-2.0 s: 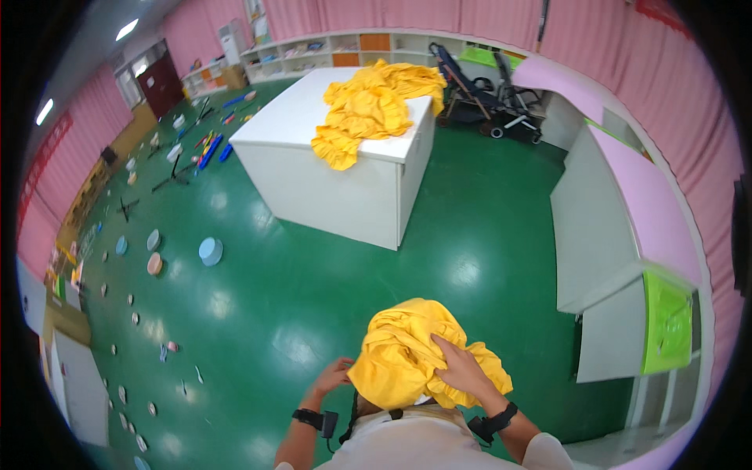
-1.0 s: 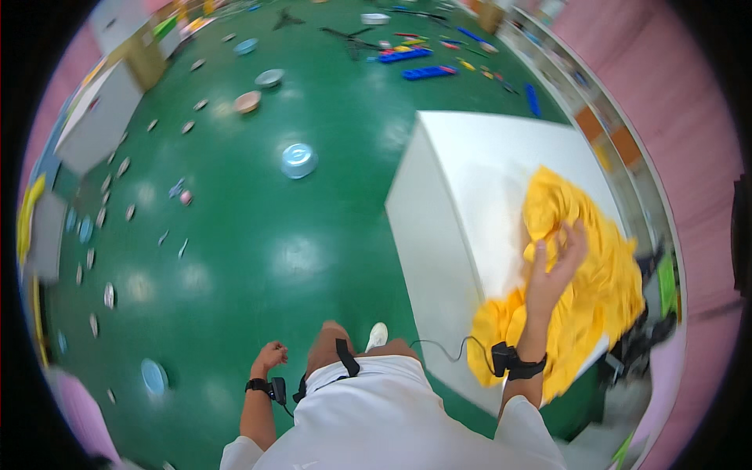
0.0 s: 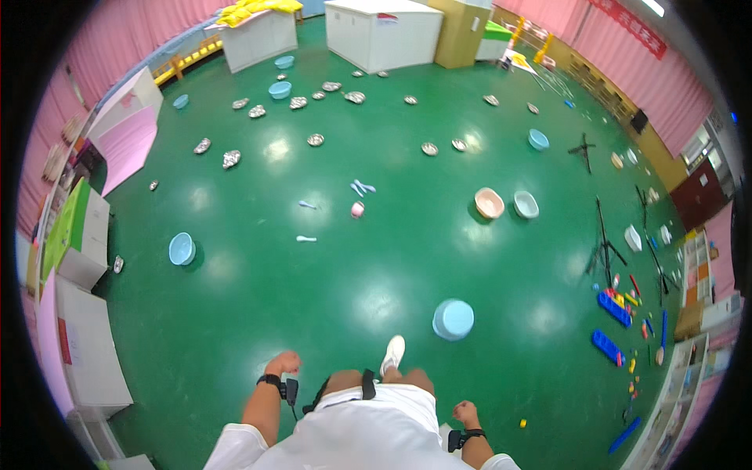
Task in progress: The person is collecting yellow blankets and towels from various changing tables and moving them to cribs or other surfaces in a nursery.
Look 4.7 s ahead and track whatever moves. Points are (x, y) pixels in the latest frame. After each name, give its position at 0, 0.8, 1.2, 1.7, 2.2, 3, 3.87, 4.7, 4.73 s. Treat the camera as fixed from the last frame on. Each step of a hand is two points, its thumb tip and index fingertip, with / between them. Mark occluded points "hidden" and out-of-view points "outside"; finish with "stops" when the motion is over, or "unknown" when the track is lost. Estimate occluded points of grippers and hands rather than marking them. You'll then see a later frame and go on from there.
left hand: (298, 360)/(297, 362) (274, 267)/(273, 269) (257, 205)/(257, 210) (240, 167)/(241, 171) (222, 111)/(222, 114) (204, 87)/(204, 89) (216, 55)/(216, 57) (268, 21)/(268, 23) (270, 20)/(269, 21)
right hand: (456, 403)/(453, 404) (396, 224)/(397, 227) (371, 183)/(373, 187) (309, 101)/(311, 103) (290, 92)/(292, 94) (257, 65)/(258, 67) (251, 46)/(252, 47) (269, 22)/(270, 22) (271, 21)/(271, 21)

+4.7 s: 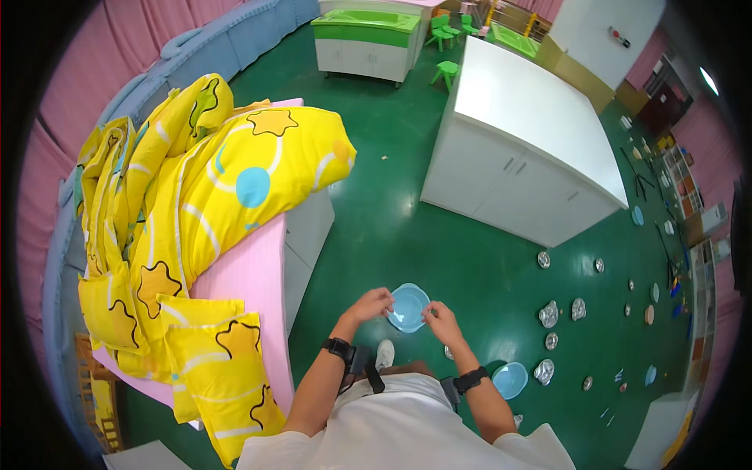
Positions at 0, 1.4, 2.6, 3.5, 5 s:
left hand: (393, 298)/(393, 301) (375, 88)/(377, 91) (312, 58)/(313, 59) (265, 41)/(265, 42) (302, 13)/(302, 14)
right hand: (426, 309)/(425, 309) (402, 94)/(401, 96) (353, 38)/(354, 40) (297, 24)/(297, 26) outside

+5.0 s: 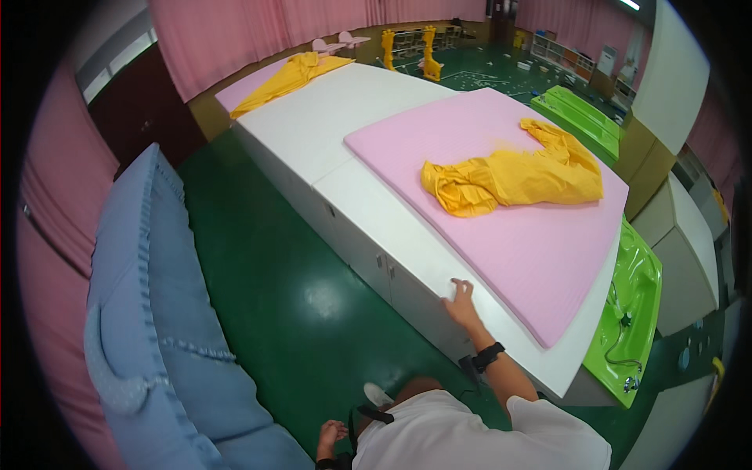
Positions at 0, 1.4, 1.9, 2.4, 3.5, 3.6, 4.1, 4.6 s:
yellow ruffled cloth: (525, 176) (464, 218) (444, 270) (461, 364) outside outside (640, 450) (679, 416)
left hand: (338, 420)/(341, 422) (311, 237)/(309, 240) (377, 267)/(389, 274) (497, 347)/(500, 362) outside outside unknown
right hand: (443, 297)/(455, 278) (368, 269)/(377, 274) (312, 395)/(330, 398) (305, 431)/(317, 438) outside unknown

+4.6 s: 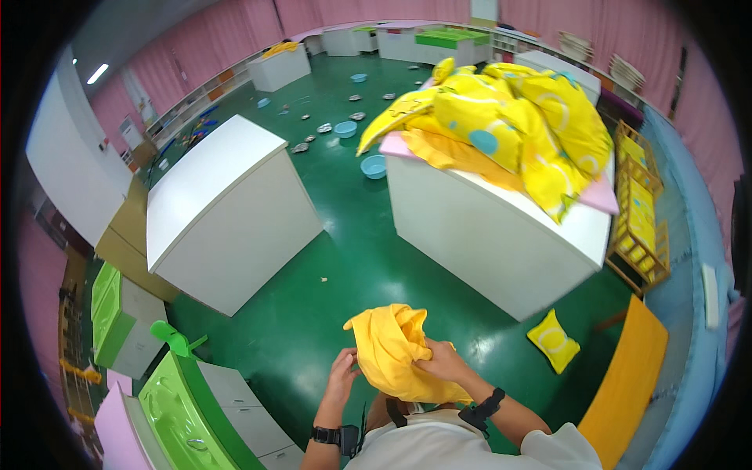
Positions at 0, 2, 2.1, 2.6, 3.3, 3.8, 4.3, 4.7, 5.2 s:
yellow ruffled cloth: (397, 352) (302, 82) (301, 81) (283, 77) (263, 77) (256, 76) (258, 73) (264, 68) (276, 59)
left hand: (350, 354)/(361, 347) (295, 89)/(293, 90) (294, 88)/(291, 90) (283, 83)/(281, 83) (262, 81)/(262, 83) (255, 75)/(255, 76) (253, 73)/(253, 76) (259, 69)/(258, 73) (272, 59)/(275, 60)
right hand: (417, 358)/(415, 340) (306, 80)/(306, 79) (304, 79)/(303, 78) (284, 70)/(284, 70) (264, 71)/(264, 73) (258, 75)/(256, 75) (261, 72)/(262, 71) (268, 65)/(269, 65) (277, 59)/(278, 59)

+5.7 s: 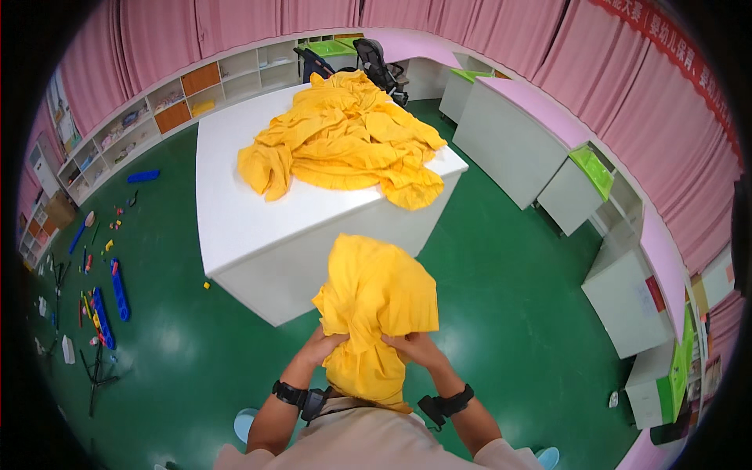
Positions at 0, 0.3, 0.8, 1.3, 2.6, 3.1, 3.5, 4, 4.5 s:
yellow ruffled cloth: (371, 315) (367, 193) (356, 142) (341, 158) hidden hidden hidden hidden hidden
left hand: (351, 332)/(352, 312) (346, 197)/(351, 195) (345, 152)/(331, 149) (344, 179)/(334, 177) outside outside outside unknown
right hand: (382, 338)/(384, 309) (381, 241)/(392, 191) (362, 145)/(363, 136) (352, 176)/(345, 164) (216, 413)/(222, 413) outside outside unknown

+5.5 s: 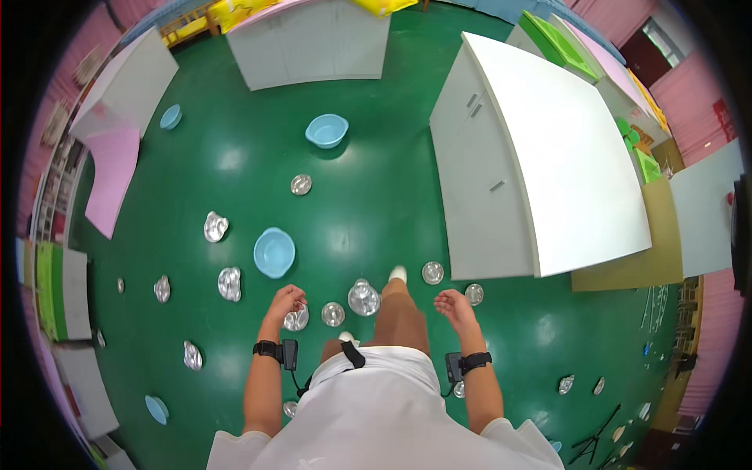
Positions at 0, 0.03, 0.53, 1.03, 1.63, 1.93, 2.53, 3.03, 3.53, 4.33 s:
left hand: (299, 290)/(301, 294) (303, 275)/(305, 278) (350, 119)/(352, 124) (388, 38)/(389, 41) (444, 5)/(444, 7) outside/(449, 1) outside outside outside (522, 3)/(522, 3)
right hand: (448, 289)/(442, 293) (451, 276)/(445, 280) (461, 102)/(456, 107) (444, 42)/(441, 45) (464, 17)/(460, 17) (478, 17)/(475, 17) (488, 2)/(486, 3) (503, 3)/(501, 3) (519, 9)/(517, 9) (544, 16)/(543, 16)

